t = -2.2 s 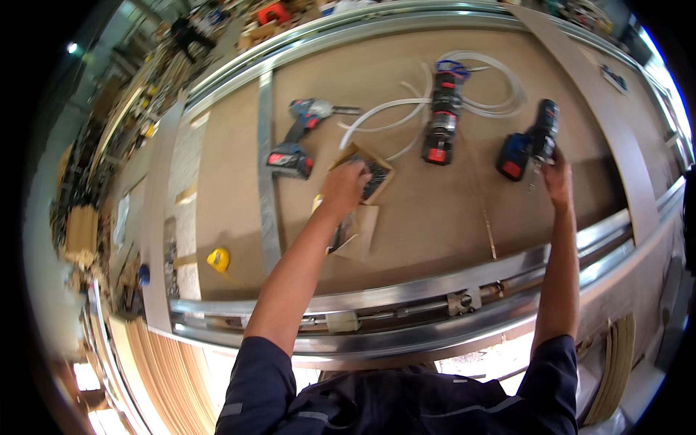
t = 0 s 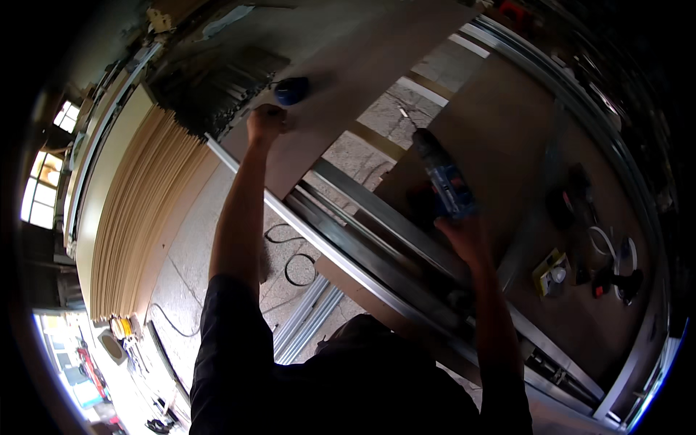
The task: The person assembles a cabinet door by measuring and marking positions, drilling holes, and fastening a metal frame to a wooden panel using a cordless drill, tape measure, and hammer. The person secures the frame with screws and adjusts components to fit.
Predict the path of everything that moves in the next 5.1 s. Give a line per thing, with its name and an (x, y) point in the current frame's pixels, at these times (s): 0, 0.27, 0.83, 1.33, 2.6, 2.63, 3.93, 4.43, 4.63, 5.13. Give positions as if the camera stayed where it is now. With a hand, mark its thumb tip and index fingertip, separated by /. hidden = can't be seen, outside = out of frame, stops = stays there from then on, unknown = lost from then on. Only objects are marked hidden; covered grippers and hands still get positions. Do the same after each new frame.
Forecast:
red and black cordless drill: (618, 285) (618, 285) (617, 281) hidden (172, 247) (173, 235) (260, 124) stops
long aluminum edge profile: (348, 266) (348, 266) (348, 266) (348, 266) (348, 266) (348, 266) (348, 266) (343, 267) (346, 264) (330, 254)
left hand: (283, 112)/(280, 112) (265, 110)/(260, 112) (229, 266)/(230, 259) (299, 364)/(298, 373) (179, 283)/(191, 252) (174, 272)/(188, 245) (241, 189)/(250, 181) (244, 185)/(249, 178) stops
right hand: (441, 217)/(451, 193) (519, 257)/(523, 244) (605, 278)/(607, 273) (606, 279)/(610, 272) (210, 279)/(208, 259) (207, 273)/(211, 256) (283, 160)/(312, 140) (281, 210)/(287, 205) (274, 202)/(280, 203) (276, 198)/(279, 202)

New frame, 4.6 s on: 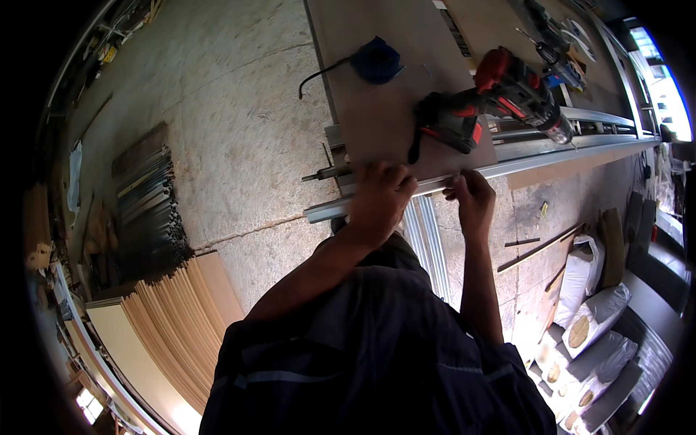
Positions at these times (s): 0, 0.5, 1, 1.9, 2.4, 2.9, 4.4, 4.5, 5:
blue tape measure: (376, 62) (376, 62) (376, 62) (339, 182) (378, 220) (379, 220) (395, 247) (379, 260) (277, 264)
left hand: (409, 194)/(413, 183) (410, 195)/(412, 185) (385, 113)/(376, 96) (364, 101)/(360, 93) (388, 110)/(386, 103) (388, 110)/(385, 105) (386, 281)/(396, 216) (373, 287)/(380, 219) (297, 304)/(294, 233)
right hand: (457, 177)/(453, 175) (450, 173)/(447, 175) (438, 176)/(436, 175) (437, 173)/(438, 169) (447, 169)/(449, 164) (437, 207)/(431, 197) (407, 239)/(391, 219) (406, 256)/(383, 230) (318, 270)/(311, 243)

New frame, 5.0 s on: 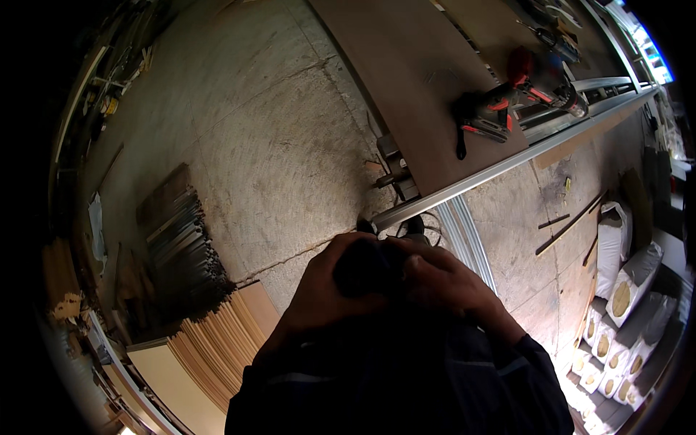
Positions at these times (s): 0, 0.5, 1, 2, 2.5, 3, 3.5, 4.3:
blue tape measure: (364, 269) (346, 288) (333, 272) (314, 269) (328, 258) (330, 259) (334, 257) (339, 258)
left hand: (390, 303)/(372, 238) (328, 313)/(363, 260) (331, 294)/(353, 249) (337, 236)/(336, 243) (353, 228)/(351, 233) (357, 227)/(353, 233) (359, 225)/(355, 232) (363, 227)/(358, 233)
right hand: (404, 267)/(387, 245) (384, 286)/(372, 264) (411, 260)/(405, 249) (513, 176)/(497, 169) (499, 164)/(483, 158) (495, 161)/(483, 157) (497, 160)/(485, 156) (502, 161)/(490, 155)

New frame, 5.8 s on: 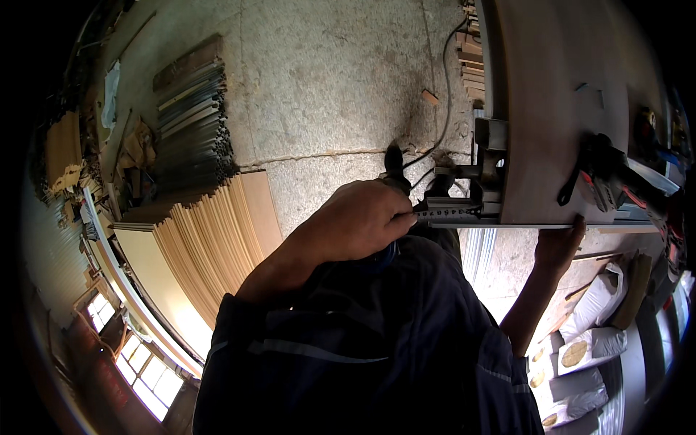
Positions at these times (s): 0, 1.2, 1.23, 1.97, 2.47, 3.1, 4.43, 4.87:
blue tape measure: (375, 259) (370, 251) (371, 250) (418, 115) (525, 36) (550, 38) stops
left hand: (412, 223)/(400, 218) (409, 218)/(397, 213) (409, 218)/(397, 213) (486, 76)/(456, 66) (555, 11)/outside (529, 226)/(540, 199) (513, 199)/(547, 160) (505, 196)/(540, 158)
right hand: (581, 219)/(571, 200) (582, 219)/(572, 198) (582, 219)/(571, 198) (574, 216)/(562, 190) (577, 216)/(563, 190) (577, 217)/(563, 191) (552, 201)/(549, 186) (548, 193)/(545, 179)

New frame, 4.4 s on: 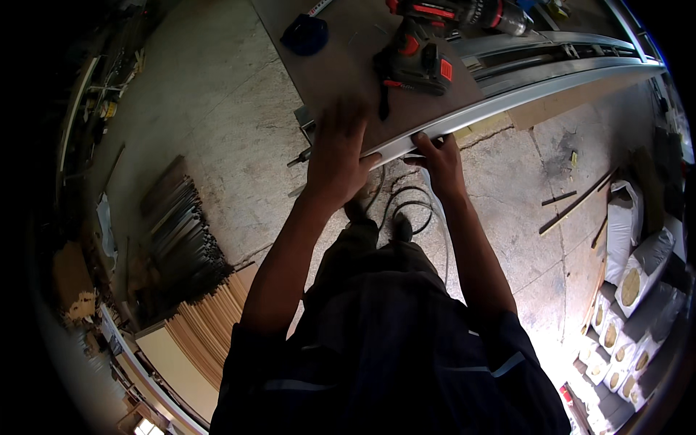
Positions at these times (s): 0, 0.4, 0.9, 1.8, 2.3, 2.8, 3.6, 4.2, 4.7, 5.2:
red and black cordless drill: (435, 27) (435, 27) (434, 22) (486, 268) (437, 276) (408, 254) (372, 213) (363, 215) stops
long aluminum edge profile: (500, 104) (499, 105) (507, 99) (489, 111) (410, 116) stops
left hand: (375, 155)/(366, 105) (365, 156)/(354, 107) (376, 148)/(362, 107) (385, 159)/(371, 106) (355, 153)/(349, 104) (356, 150)/(346, 97) (363, 152)/(354, 97) (363, 150)/(363, 102) (359, 143)/(373, 110) (395, 124)/(441, 95)
right hand: (419, 134)/(423, 129) (413, 131)/(416, 127) (434, 54)/(453, 35) (476, 269)/(496, 241) (416, 290)/(423, 276) (385, 274)/(397, 253) (347, 233)/(358, 213) (337, 237)/(352, 209) (339, 242)/(359, 210) (345, 245)/(363, 202)

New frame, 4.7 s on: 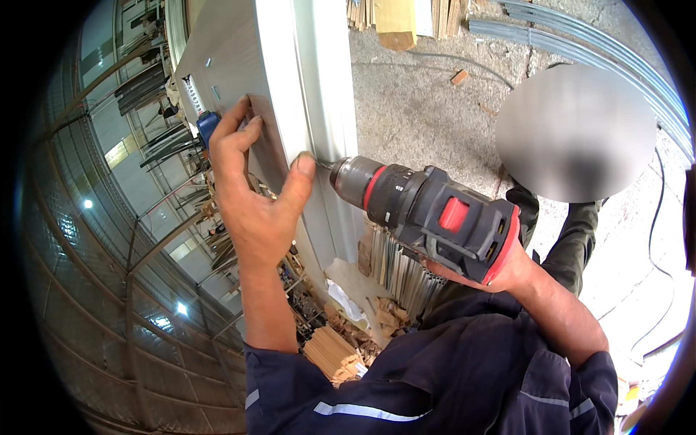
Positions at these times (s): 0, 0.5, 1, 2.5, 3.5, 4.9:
red and black cordless drill: (433, 217) (423, 222) (425, 230) (432, 234) (420, 259) (425, 256)
left hand: (304, 157)/(261, 121) (293, 92)/(241, 16) (294, 91)/(244, 16) (295, 83)/(240, 14) (285, 92)/(229, 20) (297, 102)/(247, 30)
right hand: (423, 277)/(413, 217) (420, 285)/(407, 202) (426, 283)/(408, 200) (428, 276)/(412, 203) (422, 268)/(408, 204) (434, 265)/(415, 207)

